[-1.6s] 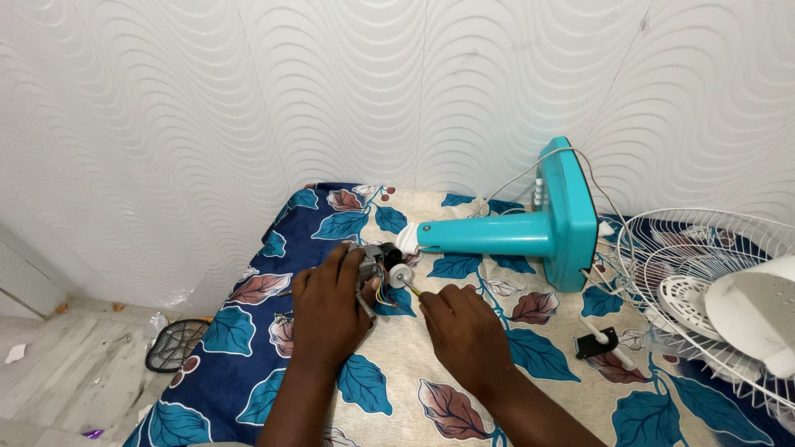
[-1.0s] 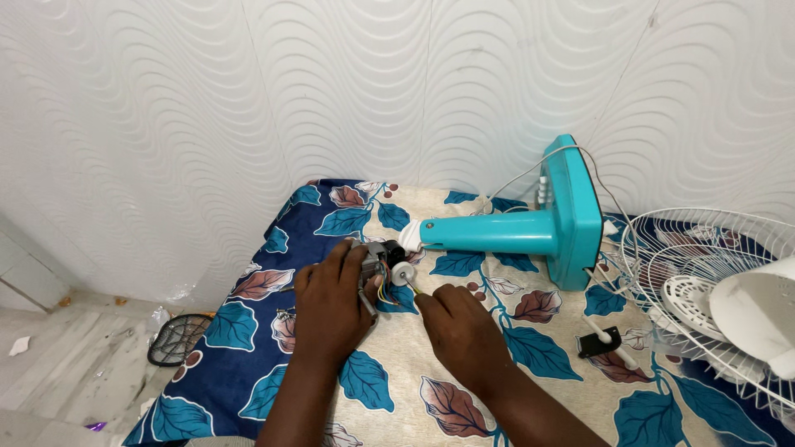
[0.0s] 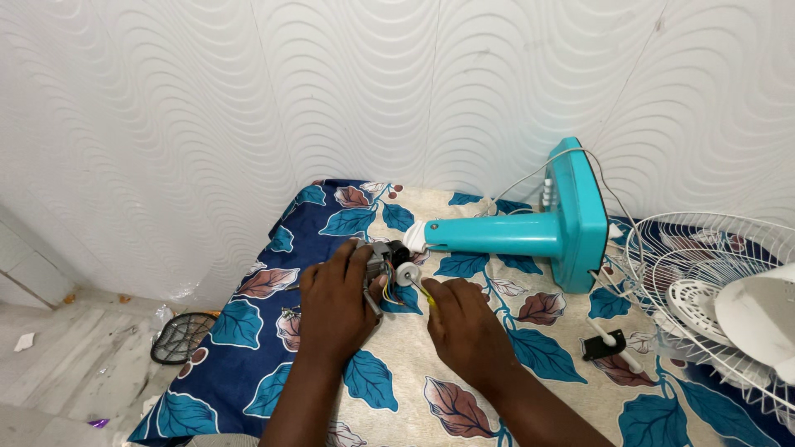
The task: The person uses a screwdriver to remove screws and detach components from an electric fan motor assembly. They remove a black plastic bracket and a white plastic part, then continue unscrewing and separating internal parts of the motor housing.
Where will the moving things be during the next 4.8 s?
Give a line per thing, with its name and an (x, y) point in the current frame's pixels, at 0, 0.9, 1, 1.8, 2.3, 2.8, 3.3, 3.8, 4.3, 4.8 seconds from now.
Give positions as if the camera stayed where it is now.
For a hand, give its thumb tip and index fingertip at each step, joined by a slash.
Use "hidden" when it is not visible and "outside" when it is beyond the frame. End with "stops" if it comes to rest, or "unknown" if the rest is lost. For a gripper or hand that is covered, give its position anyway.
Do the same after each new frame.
yellow-handled screwdriver: (429, 298) (431, 297) (425, 291) (416, 288) (443, 296) hidden hidden hidden hidden hidden
right hand: (431, 310)/(427, 280) (427, 304)/(434, 280) (427, 307)/(428, 283) (432, 315)/(419, 286) (440, 306)/(440, 280) (403, 289)/(412, 275) (408, 288)/(414, 272) (406, 286)/(411, 276) (410, 286)/(412, 279) (403, 301)/(400, 283)

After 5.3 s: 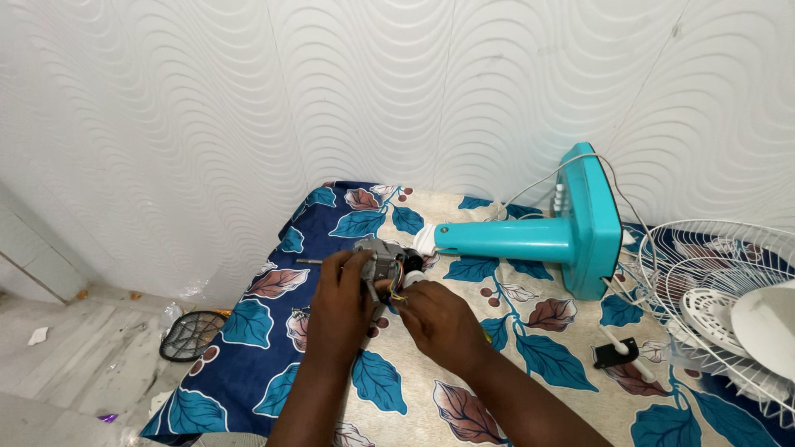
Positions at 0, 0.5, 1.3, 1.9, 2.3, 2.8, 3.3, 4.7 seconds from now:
left hand: (369, 291)/(369, 254) (377, 292)/(376, 283) (390, 304)/(394, 285) (398, 302)/(396, 285) (386, 310)/(387, 292) (297, 332)/(292, 322) (285, 335)/(282, 325) (383, 278)/(357, 237)
right hand: (401, 311)/(396, 299) (403, 306)/(397, 291) (408, 304)/(399, 294) (400, 294)/(408, 273) (405, 288)/(406, 272) (405, 287)/(405, 272) (405, 287)/(407, 272) (424, 291)/(433, 263)

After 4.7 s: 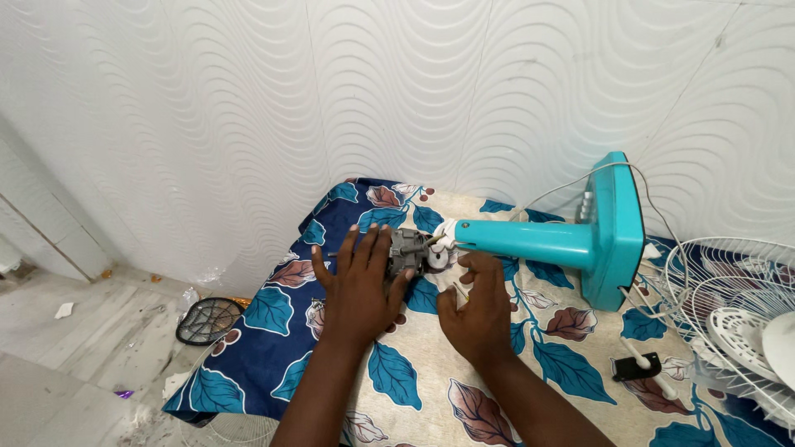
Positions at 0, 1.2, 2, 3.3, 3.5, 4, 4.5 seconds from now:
round white plastic part: (450, 279) (437, 271) (439, 276) (531, 304) (547, 308) (569, 321) (577, 326)
left hand: (408, 273)/(385, 230) (407, 285)/(394, 239) (411, 284)/(396, 236) stops
right hand: (450, 289)/(461, 261) (432, 290)/(446, 258) (433, 292)/(446, 262) (519, 317)/(534, 296) (532, 323)/(551, 301) (556, 332)/(577, 312) (568, 335)/(582, 319)

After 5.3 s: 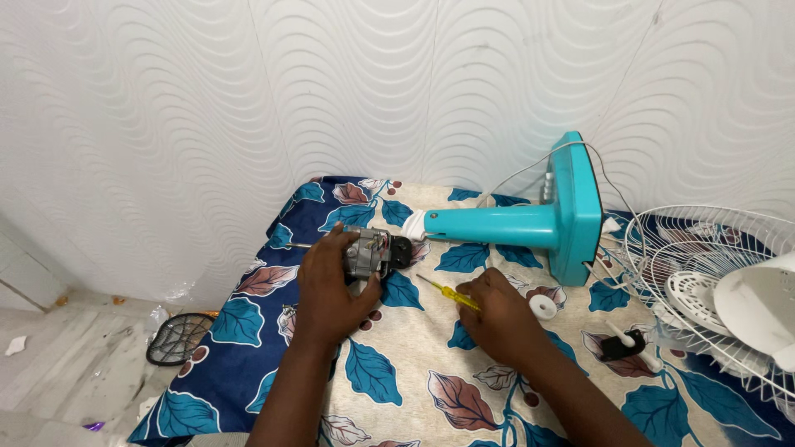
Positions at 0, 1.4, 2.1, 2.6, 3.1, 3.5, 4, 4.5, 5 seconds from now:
yellow-handled screwdriver: (453, 294) (445, 273) (434, 276) (428, 282) (421, 285) (412, 281) (413, 288) stops
left hand: (374, 280)/(352, 233) (350, 256)/(338, 239) (329, 257)/(331, 239) (331, 278)/(342, 242) (319, 274)/(319, 237) (414, 281)/(416, 294) (414, 283)/(416, 292) (415, 281)/(416, 291) (411, 277)/(414, 291)
right hand: (458, 309)/(459, 288) (449, 281)/(448, 275) (437, 288)/(438, 280) (430, 294)/(433, 281) (424, 298)/(430, 287) (424, 294)/(426, 289) (416, 308)/(424, 297) stops

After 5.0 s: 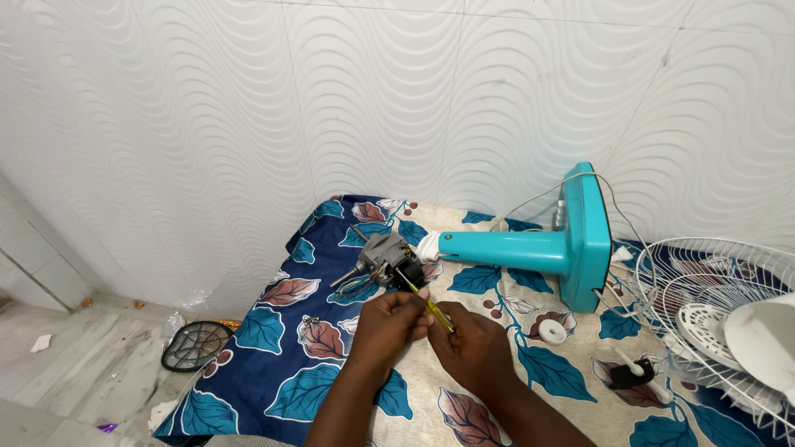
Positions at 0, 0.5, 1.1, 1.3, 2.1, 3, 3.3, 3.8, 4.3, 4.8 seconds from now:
left hand: (425, 294)/(427, 308) (419, 288)/(427, 303) (397, 281)/(402, 290) (387, 277)/(391, 293) (386, 279)/(390, 298) (386, 280)/(390, 300) (387, 281)/(392, 300) (383, 276)/(337, 256) (386, 277)/(373, 269) (385, 276)/(375, 266)
right hand: (430, 322)/(436, 309) (439, 312)/(448, 321) (436, 314)/(447, 321) (439, 311)/(450, 319) (432, 314)/(442, 316) (426, 324)/(435, 313) (430, 317)/(436, 312) (428, 314)/(434, 310) (428, 311)/(432, 310) (421, 300)/(423, 321)

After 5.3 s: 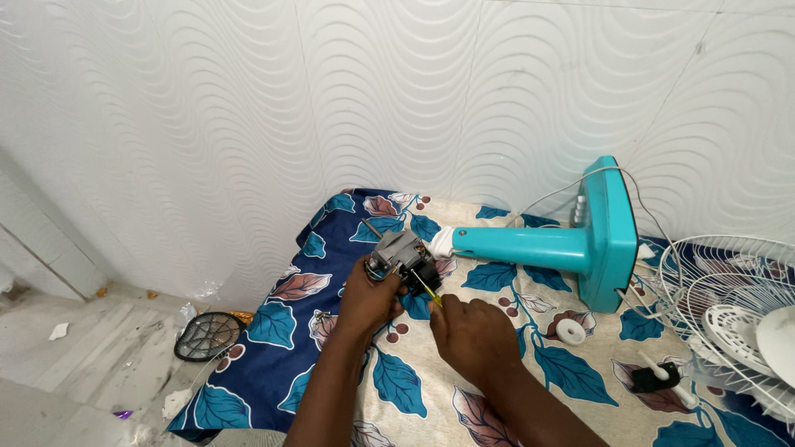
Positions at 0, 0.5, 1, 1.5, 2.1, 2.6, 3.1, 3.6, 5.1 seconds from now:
right hand: (431, 308)/(444, 314) (435, 313)/(442, 306) (441, 301)/(447, 304) (440, 300)/(446, 289) (440, 306)/(444, 282) (430, 313)/(434, 293) (434, 311)/(446, 283) (434, 304)/(443, 288) (438, 299)/(440, 280)

